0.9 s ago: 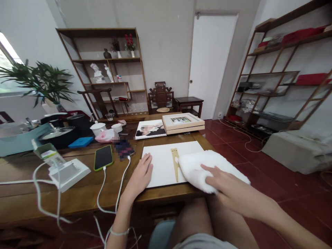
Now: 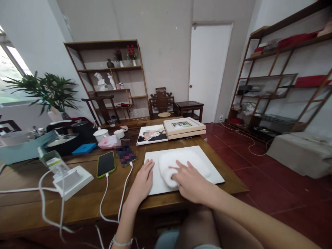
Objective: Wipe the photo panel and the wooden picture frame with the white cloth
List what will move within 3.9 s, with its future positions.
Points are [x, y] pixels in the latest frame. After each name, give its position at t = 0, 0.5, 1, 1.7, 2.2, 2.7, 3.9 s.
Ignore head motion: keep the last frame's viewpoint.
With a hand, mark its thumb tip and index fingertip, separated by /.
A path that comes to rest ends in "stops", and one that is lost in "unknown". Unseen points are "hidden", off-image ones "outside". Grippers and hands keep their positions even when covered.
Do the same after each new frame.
white cloth: [183, 167] [172, 181] [161, 150] [214, 174] [214, 159] [183, 166] [214, 151]
dark bridal photo panel with white back: [181, 169] [181, 169] [181, 169] [180, 170] [181, 169] [182, 168] [179, 154]
left hand: [153, 169]/[156, 162] [148, 162]/[151, 154] [157, 169]/[159, 164] [151, 169]/[146, 163] [150, 166]/[148, 165] [135, 162]/[129, 152] [167, 179]/[165, 169]
right hand: [182, 185]/[171, 181] [170, 208]/[159, 206] [160, 161]/[155, 161] [229, 198]/[217, 201] [216, 178]/[205, 175] [181, 197]/[181, 191] [208, 142]/[205, 138]

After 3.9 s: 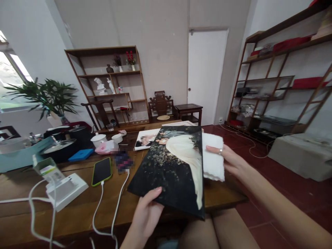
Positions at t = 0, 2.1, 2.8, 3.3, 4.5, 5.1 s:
white cloth: [213, 156] [203, 165] stops
dark bridal photo panel with white back: [171, 166] [141, 156] [147, 145] [142, 149] [151, 147] [151, 143]
white couple portrait photo panel: [147, 139] [141, 130] [146, 131] [148, 135] [150, 132] [150, 132]
left hand: [162, 188]/[161, 178] [140, 172]/[133, 170] [149, 154]/[143, 157] [148, 145]/[150, 146] [148, 143]/[149, 146] [162, 143]/[162, 146]
right hand: [205, 148]/[203, 143] [147, 134]/[143, 133] [146, 136]/[142, 136] [150, 148]/[142, 143] [169, 127]/[167, 126] [194, 127]/[197, 129]

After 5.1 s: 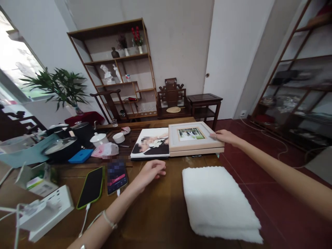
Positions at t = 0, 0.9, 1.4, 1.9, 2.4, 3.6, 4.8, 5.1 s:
white cloth: [218, 201] [218, 201] [218, 201] [218, 201] [219, 185] [212, 185] [215, 180] [216, 180]
wooden picture frame with garden wedding photo: [192, 134] [193, 129] [197, 122] [152, 186] hidden [172, 206] [177, 206] [178, 212]
left hand: [164, 161]/[164, 163] [173, 132]/[168, 132] [169, 146]/[166, 143] [119, 209]/[124, 192] unknown
right hand: [210, 134]/[214, 136] [214, 130]/[218, 131] [242, 118]/[241, 118] [236, 194]/[224, 182] [229, 211]/[208, 195] [227, 222]/[206, 209] [221, 207]/[206, 200] [221, 207]/[207, 199]

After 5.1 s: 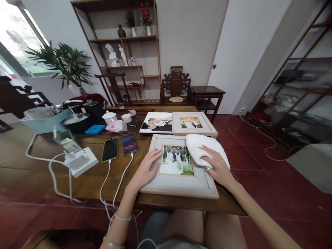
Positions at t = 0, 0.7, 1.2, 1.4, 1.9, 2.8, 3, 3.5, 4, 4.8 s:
white cloth: [206, 151] [194, 140] [202, 159] [210, 177] [199, 146] [199, 140] [200, 149] [202, 156] [203, 162] [204, 162]
left hand: [160, 161]/[164, 152] [161, 161]/[164, 151] [160, 163]/[162, 152] [159, 163]/[163, 153] [158, 165]/[160, 154] [152, 166]/[163, 156] [152, 165]/[162, 155] [153, 167]/[161, 158] [153, 168]/[162, 161] [154, 168]/[160, 157]
right hand: [207, 165]/[198, 160] [198, 151]/[183, 146] [204, 179]/[186, 170] [213, 203]/[190, 191] [199, 157]/[185, 148] [199, 152]/[186, 144] [201, 165]/[186, 157] [202, 172]/[187, 159] [210, 184]/[188, 175] [208, 184]/[187, 174]

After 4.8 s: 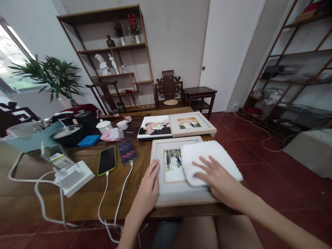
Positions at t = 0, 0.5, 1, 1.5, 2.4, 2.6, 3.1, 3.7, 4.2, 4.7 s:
white cloth: [209, 162] [204, 146] [216, 179] [196, 139] [194, 140] [194, 150] [202, 163] [198, 180] [188, 144] [200, 186]
right hand: [216, 185]/[193, 177] [205, 161]/[191, 151] [217, 206]/[194, 195] [192, 152]/[182, 146] [191, 155]/[180, 148] [192, 168]/[179, 163] [202, 183]/[184, 173] [197, 212]/[179, 201] [188, 161]/[174, 154] [205, 218]/[181, 209]

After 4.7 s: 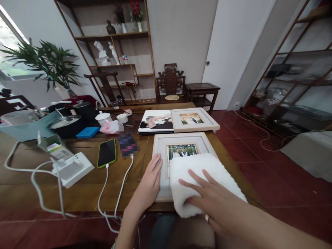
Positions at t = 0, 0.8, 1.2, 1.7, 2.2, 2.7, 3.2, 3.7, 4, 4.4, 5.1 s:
white cloth: [202, 181] [178, 138] [211, 136] [233, 176] [227, 166] [192, 179] [221, 167] [179, 142] [180, 148] [180, 173] [179, 139]
left hand: [160, 171]/[166, 159] [161, 172]/[167, 159] [160, 172]/[166, 159] [160, 172]/[166, 160] [159, 171]/[165, 160] [159, 170]/[164, 159] [159, 171]/[166, 159] [159, 170]/[164, 159] [160, 166]/[157, 152] [155, 162]/[155, 150] [165, 170]/[167, 159]
right hand: [206, 212]/[182, 203] [184, 149]/[167, 147] [218, 148]/[199, 145] [250, 198]/[212, 183] [238, 184]/[211, 182] [196, 207]/[177, 198] [233, 186]/[204, 177] [177, 155]/[166, 155] [176, 161]/[165, 157] [169, 196]/[166, 191] [182, 150]/[170, 150]

